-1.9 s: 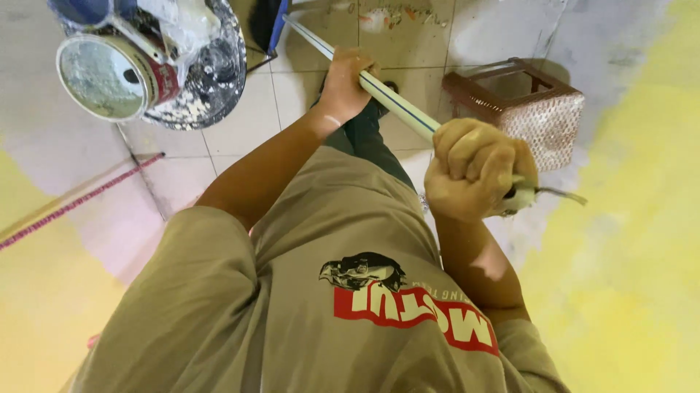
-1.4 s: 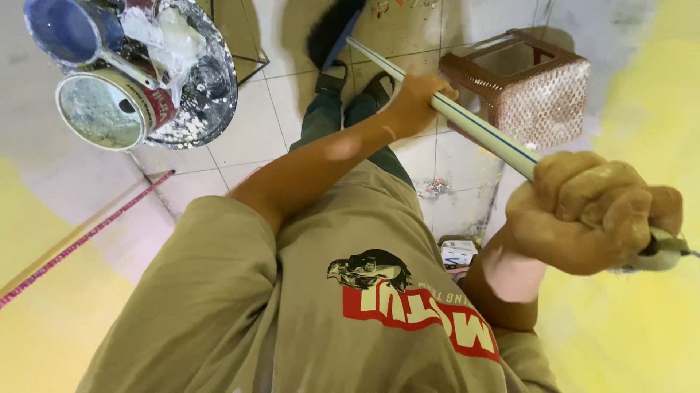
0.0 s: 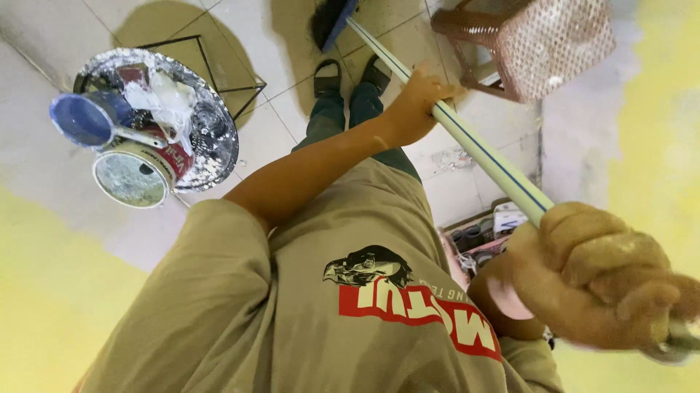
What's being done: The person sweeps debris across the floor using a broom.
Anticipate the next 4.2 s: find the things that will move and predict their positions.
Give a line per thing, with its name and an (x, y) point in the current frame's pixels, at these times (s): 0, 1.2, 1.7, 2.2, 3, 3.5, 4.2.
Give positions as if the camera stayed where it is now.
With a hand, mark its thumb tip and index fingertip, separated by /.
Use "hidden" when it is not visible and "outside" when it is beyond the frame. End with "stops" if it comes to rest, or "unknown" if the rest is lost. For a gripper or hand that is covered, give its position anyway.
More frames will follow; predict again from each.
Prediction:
broom with striped handle and blue head: (446, 116) (476, 167) (492, 117) (470, 177) (395, 140) (435, 159) (487, 214)
left hand: (447, 105)/(465, 96) (459, 151)/(485, 156) (476, 89)/(477, 87) (444, 162)/(449, 165) (382, 110)/(394, 101) (418, 131)/(419, 129) (473, 194)/(488, 184)
right hand: (673, 293)/(635, 278) (596, 384)/(563, 367) (579, 265)/(548, 231) (562, 341)/(533, 331) (479, 277)/(459, 268) (533, 274)/(524, 280) (581, 386)/(595, 376)

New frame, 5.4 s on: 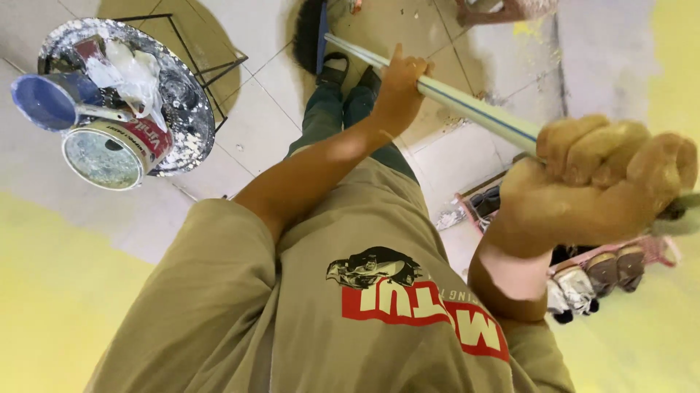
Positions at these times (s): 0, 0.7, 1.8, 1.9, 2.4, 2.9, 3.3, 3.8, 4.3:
broom with striped handle and blue head: (432, 88) (504, 105) (451, 110) (468, 119) (499, 160) (428, 123) (443, 124) (497, 169) (526, 179)
left hand: (430, 75)/(430, 75) (508, 86)/(500, 91) (447, 95)/(447, 95) (466, 110)/(462, 105) (484, 155)/(497, 147) (402, 107)/(415, 103) (418, 98)/(413, 97) (457, 145)/(455, 142) (475, 149)/(480, 148)
right hand: (677, 148)/(629, 163) outside/(657, 249) (640, 237)/(595, 234) (665, 263)/(608, 255) (657, 363)/(604, 337) (557, 268)/(539, 257) (532, 247)/(508, 246) (585, 303)/(557, 302) (621, 327)/(583, 323)

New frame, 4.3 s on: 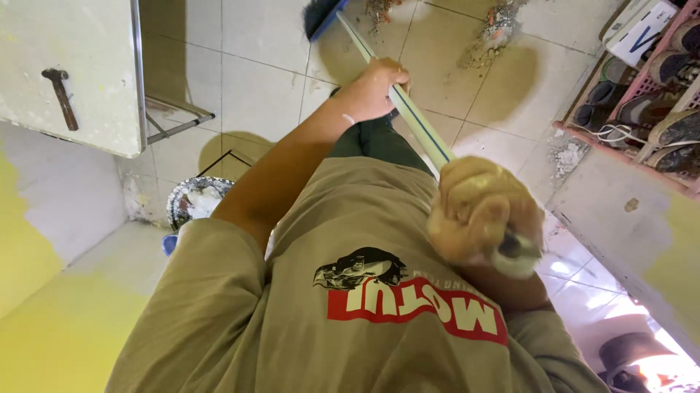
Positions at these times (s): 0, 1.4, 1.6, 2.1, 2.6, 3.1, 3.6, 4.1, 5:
broom with striped handle and blue head: (401, 100) (341, 113) (314, 100) (412, 102) (444, 124) (319, 104) (363, 103) (381, 132) (495, 90)
left hand: (403, 96)/(404, 93) (362, 111)/(350, 115) (332, 83)/(320, 96) (434, 95)/(425, 97) (471, 115)/(456, 117) (341, 94)/(333, 102) (395, 94)/(387, 99) (414, 125)/(404, 128) (491, 94)/(484, 89)
right hand: (499, 206)/(474, 223) (402, 224)/(389, 224) (351, 161)/(351, 170) (477, 195)/(484, 207) (479, 272)/(481, 274) (346, 174)/(349, 182) (313, 197)/(321, 201) (321, 294)/(336, 306) (630, 192)/(626, 203)

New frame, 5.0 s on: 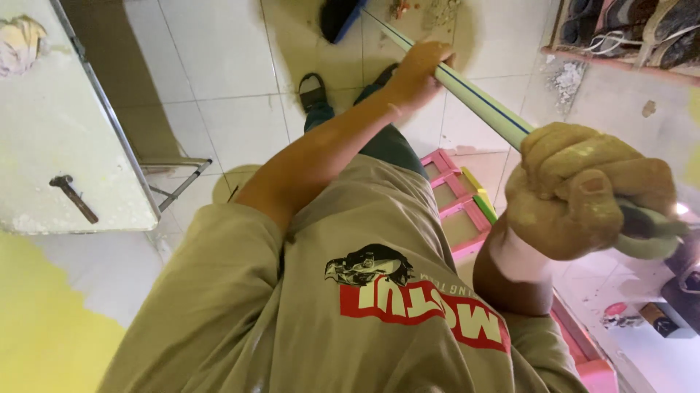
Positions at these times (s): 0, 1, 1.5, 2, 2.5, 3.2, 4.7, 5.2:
broom with striped handle and blue head: (448, 79) outside (626, 10) (557, 32) (605, 27) (384, 109) (323, 176) (378, 187)
left hand: (454, 69)/(445, 67) outside (581, 26)/(566, 28) (522, 45)/(511, 50) (574, 37)/(562, 39) (404, 93)/(394, 96) (354, 134)/(348, 140) (390, 145)/(382, 147)
right hand: (593, 174)/(595, 181) outside outside outside outside (398, 259)/(415, 260) (281, 307)/(300, 315) (359, 310)/(378, 317)

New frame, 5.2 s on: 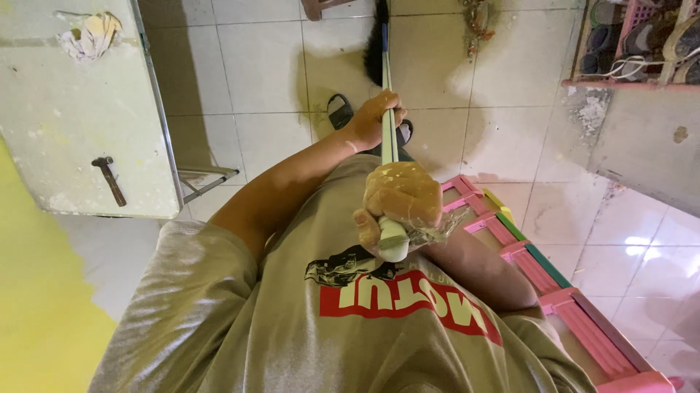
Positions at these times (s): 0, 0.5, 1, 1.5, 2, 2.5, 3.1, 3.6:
broom with striped handle and blue head: (388, 124) (396, 122) (375, 103) (356, 98) (391, 145) (455, 193) (511, 238) (530, 217)
left hand: (404, 113)/(396, 116) (408, 107)/(405, 107) (392, 112)/(386, 103) (375, 114)/(371, 101) (392, 152)/(398, 140) (444, 192)/(447, 185) (486, 226)/(490, 221) (494, 206)/(504, 206)
right hand: (357, 206)/(377, 211) (376, 192)/(394, 195) (342, 143)/(361, 148) (315, 123)/(337, 125) (372, 178)/(402, 186) (428, 224)/(462, 237) (501, 273)/(549, 297) (552, 239)/(576, 253)

